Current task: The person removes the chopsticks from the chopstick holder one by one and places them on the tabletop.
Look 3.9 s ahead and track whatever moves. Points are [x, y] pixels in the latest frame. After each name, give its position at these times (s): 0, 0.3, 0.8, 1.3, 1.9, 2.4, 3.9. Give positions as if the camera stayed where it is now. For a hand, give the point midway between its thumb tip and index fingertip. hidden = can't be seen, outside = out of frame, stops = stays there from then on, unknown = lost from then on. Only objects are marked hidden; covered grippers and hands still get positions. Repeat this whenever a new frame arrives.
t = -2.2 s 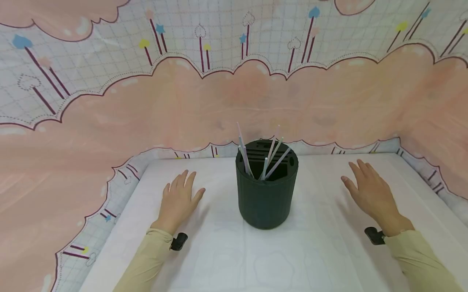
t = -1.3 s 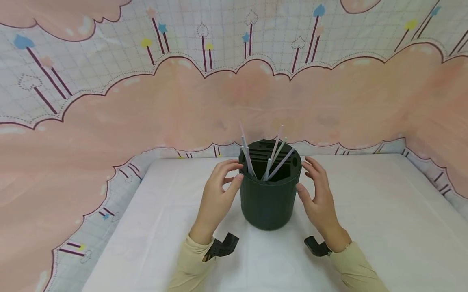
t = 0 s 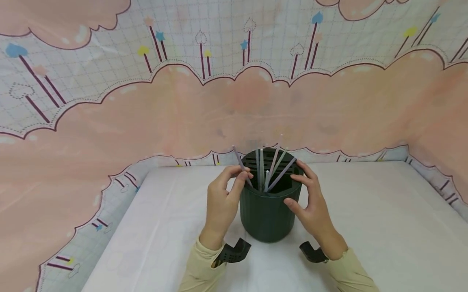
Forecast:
purple chopstick: [246, 173] [227, 172] [184, 173] [226, 197] [227, 211] [230, 222] [224, 225]
left hand: [242, 174] [222, 170] [171, 167] [217, 176] [222, 193] [223, 202] [224, 182]

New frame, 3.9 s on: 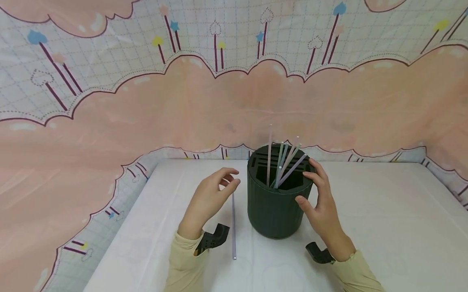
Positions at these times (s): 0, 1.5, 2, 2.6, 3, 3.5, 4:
purple chopstick: [292, 170] [284, 174] [282, 171] [198, 168] [197, 163] [228, 188] [224, 202]
left hand: [234, 177] [270, 186] [270, 182] [209, 168] [200, 163] [224, 170] [221, 186]

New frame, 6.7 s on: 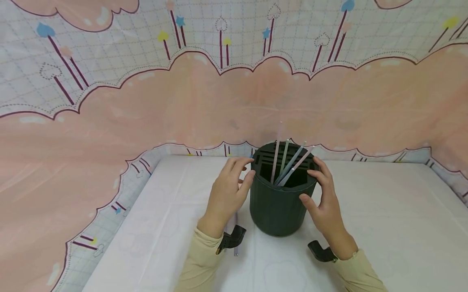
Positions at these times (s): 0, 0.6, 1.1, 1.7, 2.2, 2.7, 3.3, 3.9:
pink chopstick: [295, 166] [295, 166] [295, 167] [283, 168] [283, 169] [263, 178] [215, 169] [213, 165]
left hand: [249, 167] [279, 179] [281, 182] [275, 181] [276, 180] [265, 182] [219, 169] [213, 164]

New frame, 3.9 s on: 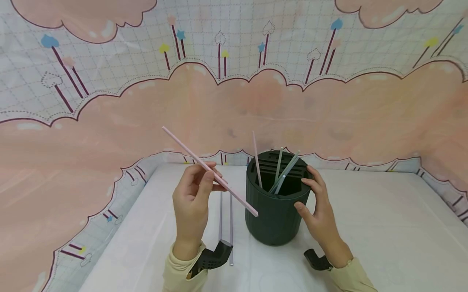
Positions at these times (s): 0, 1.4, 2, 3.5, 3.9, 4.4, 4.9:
pink chopstick: [210, 170] [208, 206] [211, 220] hidden [212, 222] stops
blue chopstick: [286, 173] [286, 173] [286, 173] [286, 173] [286, 173] [285, 178] [268, 179]
left hand: [210, 170] [205, 190] [207, 202] [248, 169] [269, 181] [274, 195] [267, 186]

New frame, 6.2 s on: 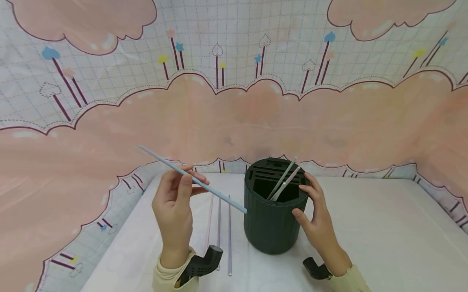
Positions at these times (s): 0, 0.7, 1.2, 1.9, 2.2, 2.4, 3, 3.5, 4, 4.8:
blue chopstick: [194, 179] [204, 200] [199, 216] [201, 228] [201, 230] stops
left hand: [187, 172] [202, 183] [198, 199] [197, 211] [198, 211] [200, 203] [232, 183] [268, 195] [270, 200] [268, 196]

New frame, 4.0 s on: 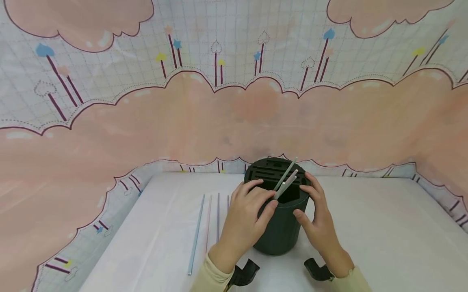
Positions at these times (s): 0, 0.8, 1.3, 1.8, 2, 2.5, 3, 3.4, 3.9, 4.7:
pink chopstick: [285, 185] [279, 178] [247, 182] [186, 170] [202, 169] [230, 189] [238, 207] [238, 221] [227, 226] [225, 229]
left hand: [271, 198] [269, 194] [248, 185] [194, 171] [204, 170] [226, 180] [234, 195] [234, 206] [224, 211] [226, 191]

